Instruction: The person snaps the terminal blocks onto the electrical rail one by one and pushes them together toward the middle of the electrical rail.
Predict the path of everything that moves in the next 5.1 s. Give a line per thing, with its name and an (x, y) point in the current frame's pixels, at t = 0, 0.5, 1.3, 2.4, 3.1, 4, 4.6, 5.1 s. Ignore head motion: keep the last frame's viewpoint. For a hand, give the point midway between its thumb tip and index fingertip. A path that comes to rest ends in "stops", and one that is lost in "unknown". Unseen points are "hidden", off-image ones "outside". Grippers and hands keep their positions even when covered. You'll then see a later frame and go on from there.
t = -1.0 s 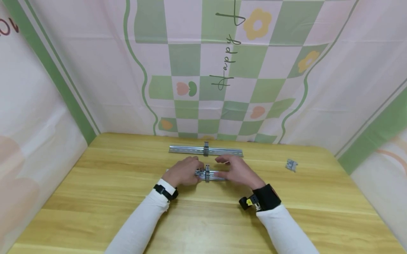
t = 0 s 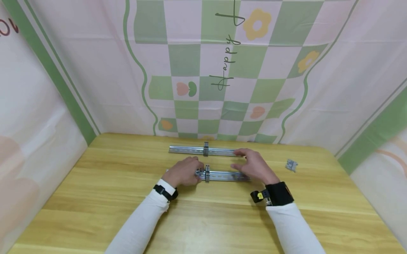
right hand: (241, 159) (247, 158) (256, 156) (271, 155) (281, 157) (286, 158) (286, 162) (287, 163)

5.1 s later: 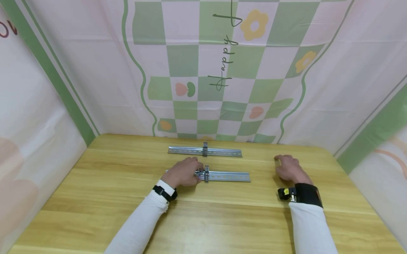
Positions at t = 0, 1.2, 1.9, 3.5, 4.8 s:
small gray terminal block: hidden (282, 164) (281, 163) (278, 161) (268, 160)
right hand: (286, 162) (287, 166) (285, 164) (282, 158) (275, 159)

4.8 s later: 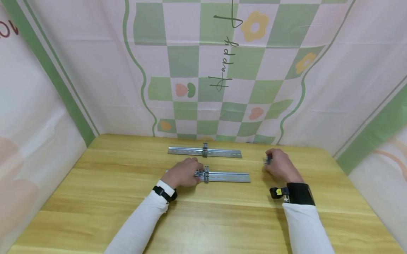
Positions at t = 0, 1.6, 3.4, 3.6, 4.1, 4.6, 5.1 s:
small gray terminal block: (268, 161) (253, 162) (239, 163) (237, 163) (234, 165) (231, 166) (228, 166)
right hand: (274, 159) (259, 158) (245, 160) (244, 161) (240, 162) (237, 163) (235, 164)

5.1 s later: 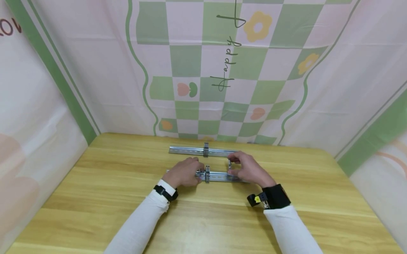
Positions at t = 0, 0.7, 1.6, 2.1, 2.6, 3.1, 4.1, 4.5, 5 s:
small gray terminal block: (230, 167) (228, 168) (225, 168) (223, 169) (220, 170) (220, 170) (215, 171) (213, 172) (212, 172)
right hand: (236, 165) (234, 166) (231, 167) (229, 169) (227, 171) (226, 170) (223, 169) (221, 170) (220, 170)

